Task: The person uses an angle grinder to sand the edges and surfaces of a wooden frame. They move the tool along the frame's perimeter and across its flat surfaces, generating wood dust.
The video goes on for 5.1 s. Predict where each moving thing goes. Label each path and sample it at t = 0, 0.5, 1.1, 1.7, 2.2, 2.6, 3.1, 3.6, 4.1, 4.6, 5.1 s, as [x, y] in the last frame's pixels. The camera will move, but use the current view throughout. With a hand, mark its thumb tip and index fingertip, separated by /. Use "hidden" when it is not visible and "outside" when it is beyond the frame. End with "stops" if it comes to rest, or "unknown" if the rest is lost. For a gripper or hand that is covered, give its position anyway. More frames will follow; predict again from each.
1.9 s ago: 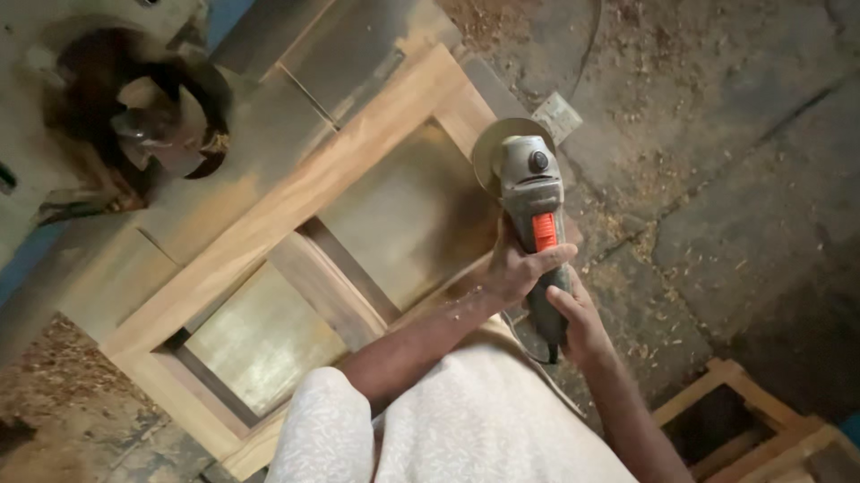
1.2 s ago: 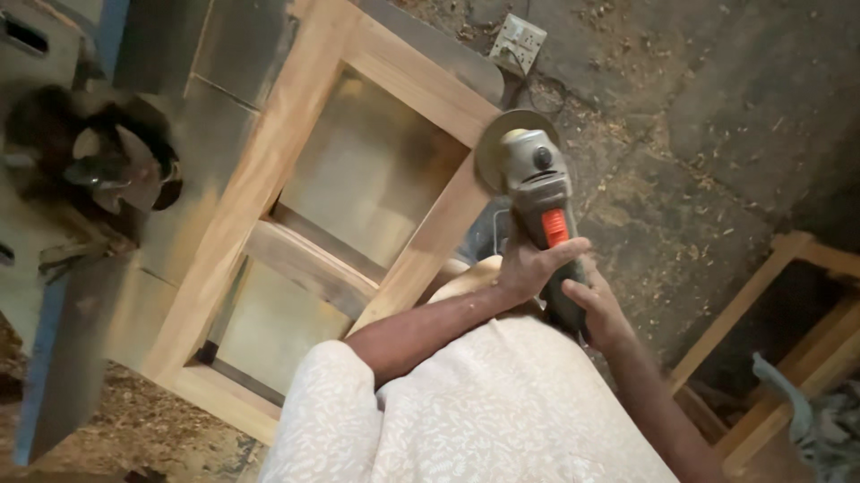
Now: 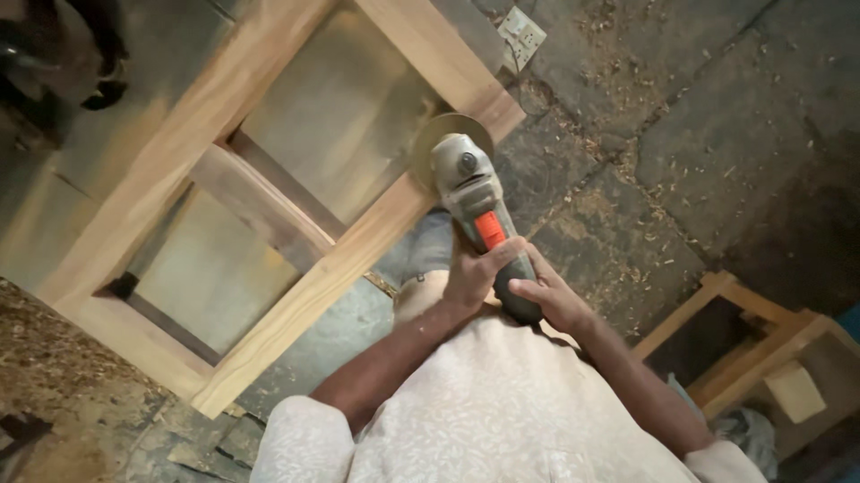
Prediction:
grey angle grinder with orange switch: [480, 211] [542, 119] [559, 110] [578, 145] [581, 90] [564, 90] [542, 114] [529, 122] [652, 69] [650, 60] [598, 1]
left hand: [516, 242]/[493, 214] [582, 143]/[561, 129] [605, 126]/[568, 108] [634, 162]/[573, 135] [629, 105]/[565, 87] [612, 102]/[550, 87] [589, 125]/[526, 111] [579, 130]/[530, 119] [704, 86]/[641, 54] [700, 74]/[637, 45] [643, 10]/outside
right hand: [513, 285]/[505, 246] [570, 197]/[559, 160] [604, 185]/[585, 151] [627, 219]/[603, 179] [631, 166]/[610, 139] [615, 157]/[593, 147] [596, 183]/[573, 164] [597, 181]/[569, 144] [677, 153]/[650, 138] [672, 141]/[646, 128] [623, 87]/[606, 74]

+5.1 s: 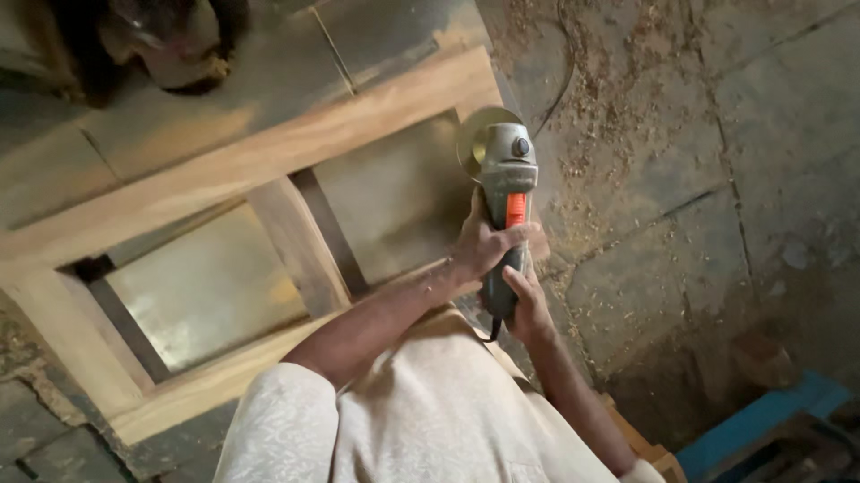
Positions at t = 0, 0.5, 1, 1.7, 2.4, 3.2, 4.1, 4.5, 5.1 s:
grey angle grinder with orange switch: [508, 196] [496, 160] [495, 293] [522, 362] [492, 186] [342, 93] [479, 206] [486, 198] [407, 114]
left hand: [532, 225]/[501, 178] [517, 192]/[503, 163] [506, 339]/[494, 319] [531, 417]/[516, 349] [512, 221]/[497, 176] [360, 131]/[358, 106] [495, 248]/[483, 200] [503, 236]/[496, 191] [429, 151]/[423, 127]
right hand: [508, 268]/[503, 247] [485, 235]/[486, 207] [475, 376]/[483, 331] [485, 436]/[491, 396] [468, 264]/[476, 234] [337, 189]/[366, 147] [450, 289]/[458, 257] [456, 274]/[468, 246] [395, 199]/[419, 166]

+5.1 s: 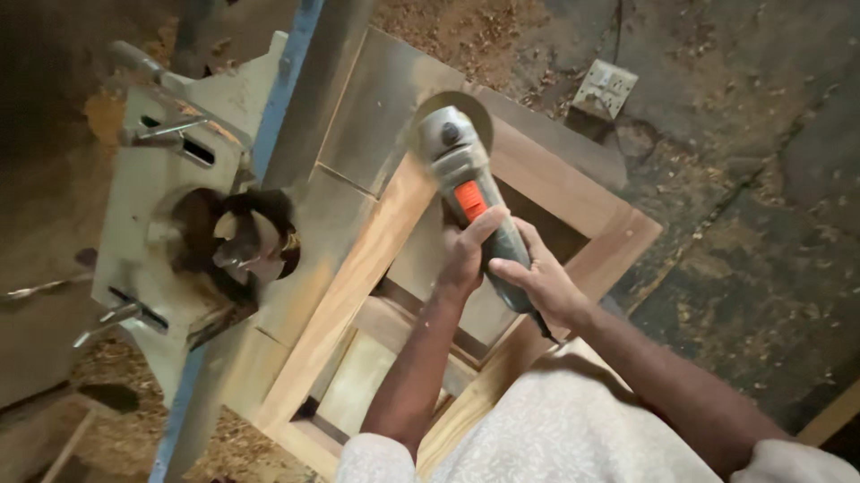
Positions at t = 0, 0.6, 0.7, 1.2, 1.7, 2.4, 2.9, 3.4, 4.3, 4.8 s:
grey angle grinder with orange switch: [466, 189] [398, 264] [403, 259] [508, 164] [568, 151] [653, 198] [558, 96] [579, 167] [660, 221] [537, 118]
left hand: [499, 212]/[485, 192] [427, 287]/[414, 262] [432, 282]/[417, 257] [543, 179]/[514, 156] [601, 166]/[553, 130] [687, 220]/[639, 172] [594, 102]/[547, 81] [610, 176]/[552, 154] [694, 248]/[642, 206] [568, 131]/[528, 109]
right hand: [494, 264]/[502, 219] [440, 334]/[446, 277] [449, 328]/[453, 271] [548, 229]/[541, 192] [607, 216]/[596, 188] [676, 266]/[661, 249] [595, 155]/[586, 132] [630, 224]/[615, 199] [702, 291]/[685, 267] [569, 186]/[558, 167]

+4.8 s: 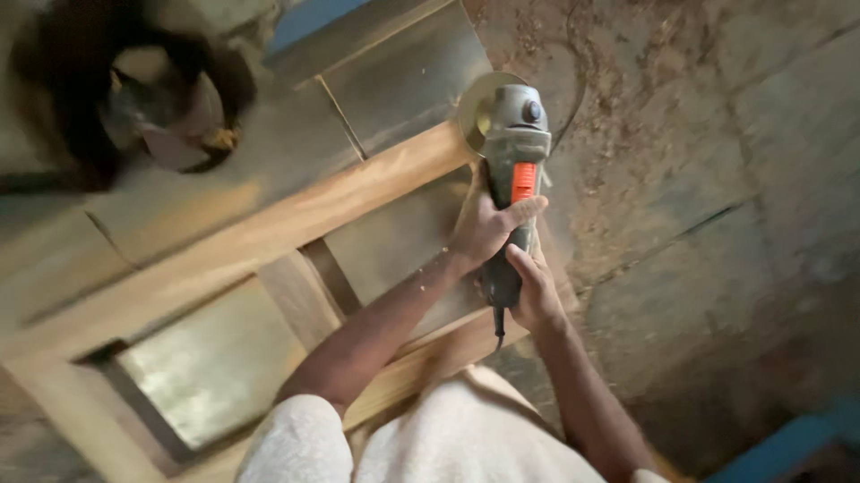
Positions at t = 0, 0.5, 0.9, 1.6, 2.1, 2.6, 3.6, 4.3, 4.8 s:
grey angle grinder with orange switch: [515, 172] [449, 220] [520, 224] [522, 180] [545, 291] [520, 237] [629, 460] [600, 437] [553, 343]
left hand: [542, 201]/[511, 159] [473, 254]/[454, 217] [546, 255]/[518, 204] [548, 206]/[517, 162] [569, 322]/[532, 260] [553, 269]/[533, 257] [610, 478]/[599, 404] [537, 215]/[529, 164] [444, 178]/[420, 130]
right hand: [511, 250]/[505, 224] [455, 302]/[463, 259] [517, 299]/[513, 273] [524, 254]/[518, 229] [542, 359]/[535, 322] [522, 308]/[519, 284] outside/[584, 469] outside/[565, 447] [527, 406]/[528, 359]

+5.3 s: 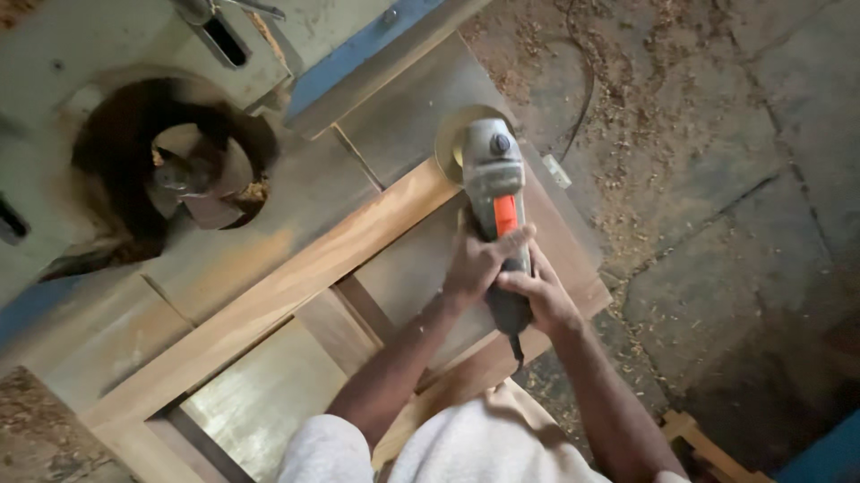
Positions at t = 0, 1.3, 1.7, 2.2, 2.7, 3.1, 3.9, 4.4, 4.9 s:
grey angle grinder with orange switch: [497, 201] [559, 288] [593, 332] [568, 391] [567, 281] [548, 187] [404, 247] [292, 316] [135, 436]
left hand: [524, 228]/[495, 203] [590, 322]/[555, 274] [620, 374]/[590, 321] [597, 442]/[568, 380] [596, 315]/[570, 269] [581, 211]/[542, 175] [435, 266]/[401, 239] [314, 341]/[291, 310] [145, 463]/[135, 441]
right hand: [508, 276]/[503, 234] [569, 356]/[564, 320] [594, 401]/[588, 361] [571, 463]/[572, 412] [573, 346]/[568, 311] [563, 253]/[553, 237] [449, 298]/[438, 269] [357, 354]/[347, 332] [217, 449]/[221, 420]

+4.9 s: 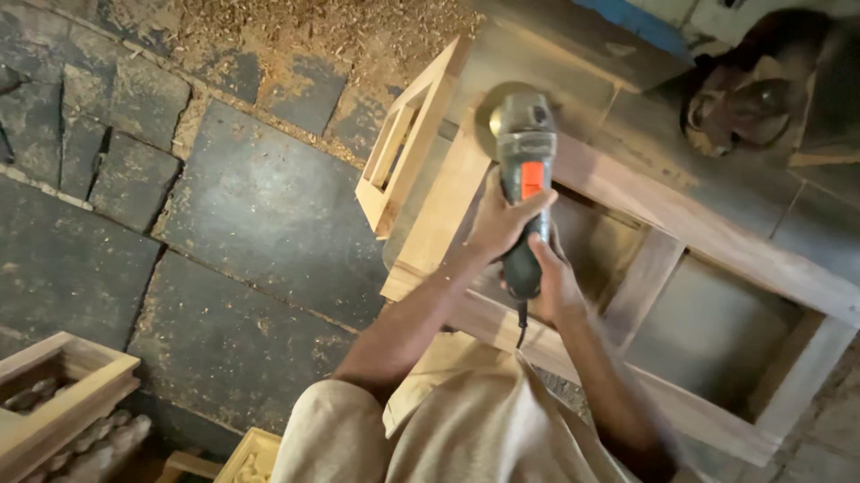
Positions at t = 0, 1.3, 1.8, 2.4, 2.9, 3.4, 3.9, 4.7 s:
grey angle grinder with orange switch: [525, 168] [728, 265] [837, 328] outside [840, 325] [711, 243] [592, 184] [525, 173]
left hand: [549, 196]/[521, 170] [751, 302]/[732, 266] outside/[843, 324] outside outside/[836, 304] [743, 278]/[716, 236] [618, 211]/[592, 180] [548, 188]/[515, 165]
right hand: [535, 238]/[529, 223] [720, 333]/[708, 300] [812, 389]/[798, 354] [846, 391]/[807, 366] [804, 377]/[766, 357] [701, 306]/[671, 293] [601, 247]/[588, 233] [553, 228]/[535, 228]

